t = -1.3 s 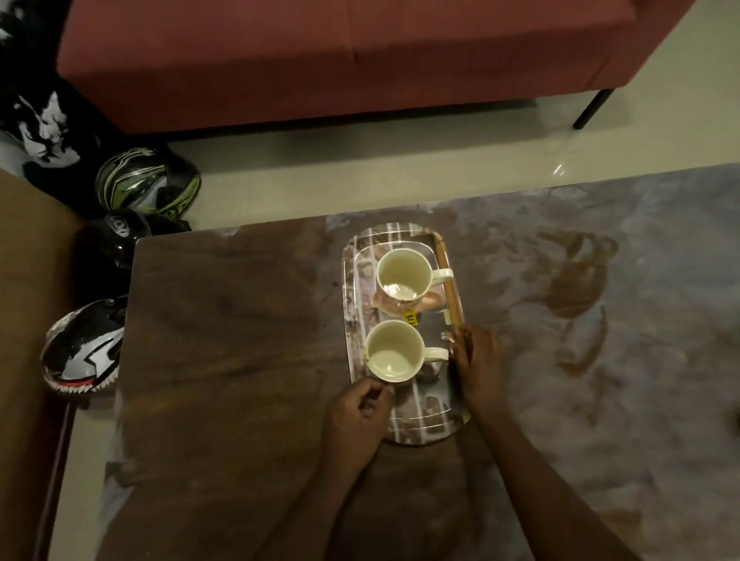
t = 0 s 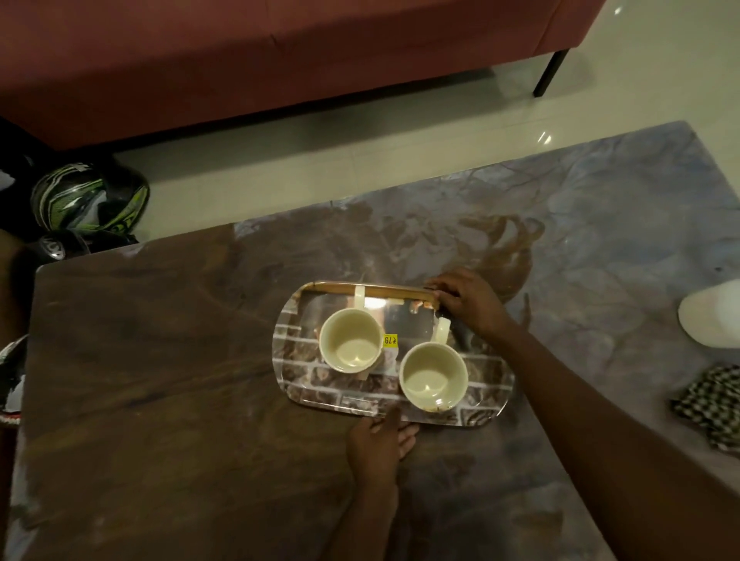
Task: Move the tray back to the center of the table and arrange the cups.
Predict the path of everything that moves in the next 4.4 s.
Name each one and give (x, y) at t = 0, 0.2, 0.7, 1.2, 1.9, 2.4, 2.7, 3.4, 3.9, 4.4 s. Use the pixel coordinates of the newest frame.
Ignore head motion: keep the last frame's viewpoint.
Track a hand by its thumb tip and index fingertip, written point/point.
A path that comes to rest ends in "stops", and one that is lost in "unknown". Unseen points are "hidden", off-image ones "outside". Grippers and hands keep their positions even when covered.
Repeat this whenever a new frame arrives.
brick-patterned serving tray: (393, 354) (395, 354) (394, 354) (406, 359) (413, 358) stops
cream floral mug: (351, 340) (351, 339) (354, 337) (371, 358) (375, 359) (380, 361) (380, 359) (369, 356) (361, 358) (356, 348)
cream floral mug: (434, 376) (434, 375) (436, 374) (460, 366) (464, 363) (468, 362) (459, 341) (453, 338) (469, 333) (470, 332)
left hand: (398, 409)/(398, 419) (335, 386)/(352, 415) (279, 332)/(277, 325) (292, 376)/(291, 370) (300, 383)/(294, 376) (425, 370)/(384, 319) (414, 384)/(380, 321) (405, 375)/(372, 327) (407, 371)/(368, 332) (460, 348)/(416, 297)
right hand: (434, 296)/(430, 288) (467, 324)/(467, 312) (509, 373)/(521, 349) (517, 340)/(524, 319) (524, 331)/(521, 316) (421, 392)/(429, 326) (433, 369)/(426, 325) (434, 372)/(425, 319) (458, 373)/(444, 316) (472, 354)/(474, 296)

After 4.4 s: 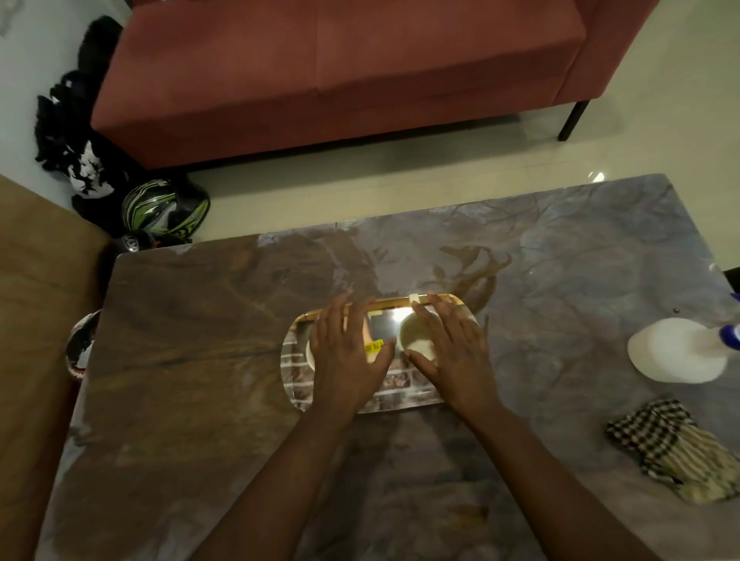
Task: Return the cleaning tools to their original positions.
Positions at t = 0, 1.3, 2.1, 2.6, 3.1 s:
white spray bottle with blue nozzle: (682, 350) (639, 346) (727, 322) outside outside
checkered cleaning cloth: (674, 450) (649, 444) outside outside outside
left hand: (393, 340)/(367, 299) (718, 398)/(691, 323) outside outside outside
right hand: (404, 348)/(416, 304) (651, 507)/(634, 443) outside outside outside

